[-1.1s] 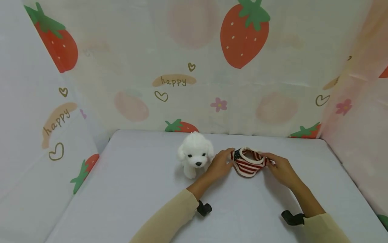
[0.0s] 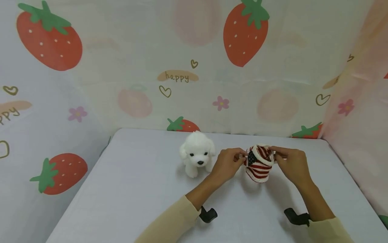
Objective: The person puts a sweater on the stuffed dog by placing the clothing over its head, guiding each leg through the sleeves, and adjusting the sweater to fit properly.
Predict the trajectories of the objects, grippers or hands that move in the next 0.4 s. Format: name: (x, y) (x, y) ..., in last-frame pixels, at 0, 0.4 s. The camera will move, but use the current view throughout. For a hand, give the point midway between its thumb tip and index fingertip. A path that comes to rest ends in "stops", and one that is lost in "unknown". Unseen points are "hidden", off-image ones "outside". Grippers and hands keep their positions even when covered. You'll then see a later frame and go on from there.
red and white striped sweater: (259, 163) (257, 156)
right hand: (266, 148) (265, 140)

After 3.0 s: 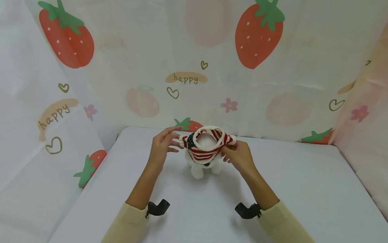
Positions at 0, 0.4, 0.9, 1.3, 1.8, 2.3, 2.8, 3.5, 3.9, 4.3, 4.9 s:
white stuffed dog: (205, 164) (205, 164) (205, 164) (205, 164) (205, 164) (205, 164) (205, 164) (206, 148) (208, 148) (207, 149) (209, 151)
red and white striped sweater: (206, 147) (205, 148) (206, 148) (207, 150) (206, 148) (206, 149) (206, 149) (206, 156) (207, 157) (205, 160) (208, 162)
left hand: (180, 131) (189, 134) (191, 133) (192, 137) (190, 144) (188, 149) (188, 150) (192, 159) (190, 153) (189, 159) (192, 156)
right hand: (217, 146) (216, 145) (216, 145) (216, 145) (220, 151) (218, 160) (212, 159) (211, 169) (211, 170) (212, 171) (212, 175)

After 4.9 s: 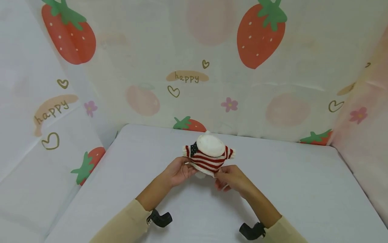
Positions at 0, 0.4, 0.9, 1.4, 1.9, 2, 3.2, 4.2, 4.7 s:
white stuffed dog: (209, 150) (209, 148) (209, 148) (208, 148) (208, 151) (208, 151) (211, 154) (213, 157) (214, 157)
red and white striped sweater: (208, 161) (208, 160) (208, 160) (207, 163) (208, 165) (208, 166) (211, 171) (215, 173) (214, 175)
left hand: (191, 155) (179, 142) (201, 134) (203, 142) (203, 146) (202, 145) (202, 149) (201, 151) (201, 152)
right hand: (211, 173) (231, 158) (220, 139) (211, 146) (212, 146) (212, 146) (216, 149) (221, 154) (220, 156)

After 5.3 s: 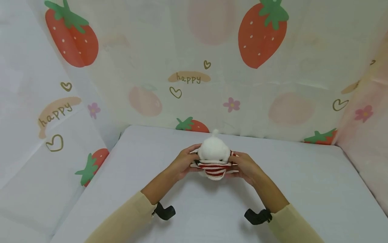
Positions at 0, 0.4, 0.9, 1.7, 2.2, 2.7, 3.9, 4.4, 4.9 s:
white stuffed dog: (215, 155) (214, 152) (213, 152) (214, 156) (215, 155) (215, 155) (213, 153) (221, 155) (230, 175)
red and white striped sweater: (215, 169) (214, 165) (213, 167) (213, 173) (215, 171) (215, 172) (213, 166) (220, 159) (230, 165)
left hand: (200, 149) (200, 159) (206, 167) (206, 179) (201, 170) (196, 153) (198, 147) (203, 153) (210, 167)
right hand: (220, 155) (224, 140) (211, 143) (212, 143) (220, 139) (225, 148) (223, 147) (229, 151) (238, 164)

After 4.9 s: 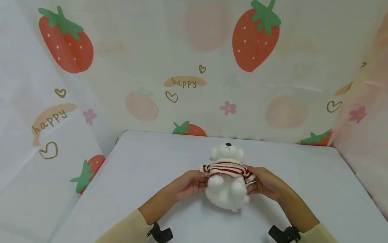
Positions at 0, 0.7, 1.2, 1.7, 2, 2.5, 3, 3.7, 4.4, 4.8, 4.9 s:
white stuffed dog: (227, 178) (227, 181) (228, 183) (227, 182) (226, 183) (226, 187) (227, 185) (225, 184) (228, 183) stops
red and white striped sweater: (227, 168) (228, 167) (226, 166) (225, 166) (223, 166) (222, 169) (220, 168) (219, 169) (219, 169) (217, 173) (217, 174)
left hand: (207, 170) (207, 172) (209, 168) (209, 165) (211, 166) (216, 174) (211, 171) (208, 169) (207, 162) (209, 166) (209, 168)
right hand: (235, 167) (239, 160) (220, 165) (217, 165) (218, 166) (221, 168) (217, 170) (220, 167) (219, 165) (213, 167) (213, 168)

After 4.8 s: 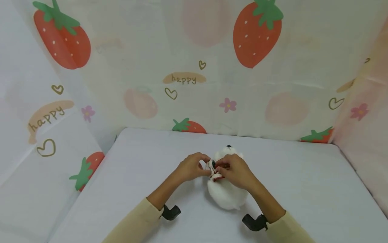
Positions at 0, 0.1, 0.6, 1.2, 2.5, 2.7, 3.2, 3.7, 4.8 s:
red and white striped sweater: (216, 171) (217, 172) (219, 172) (223, 172) (219, 167) (220, 168) (222, 170) (225, 170) (224, 167)
left hand: (208, 164) (209, 165) (208, 167) (215, 168) (210, 162) (211, 163) (213, 163) (215, 162) (212, 157)
right hand: (212, 165) (213, 165) (218, 163) (221, 163) (219, 166) (219, 166) (221, 163) (224, 163) (224, 163)

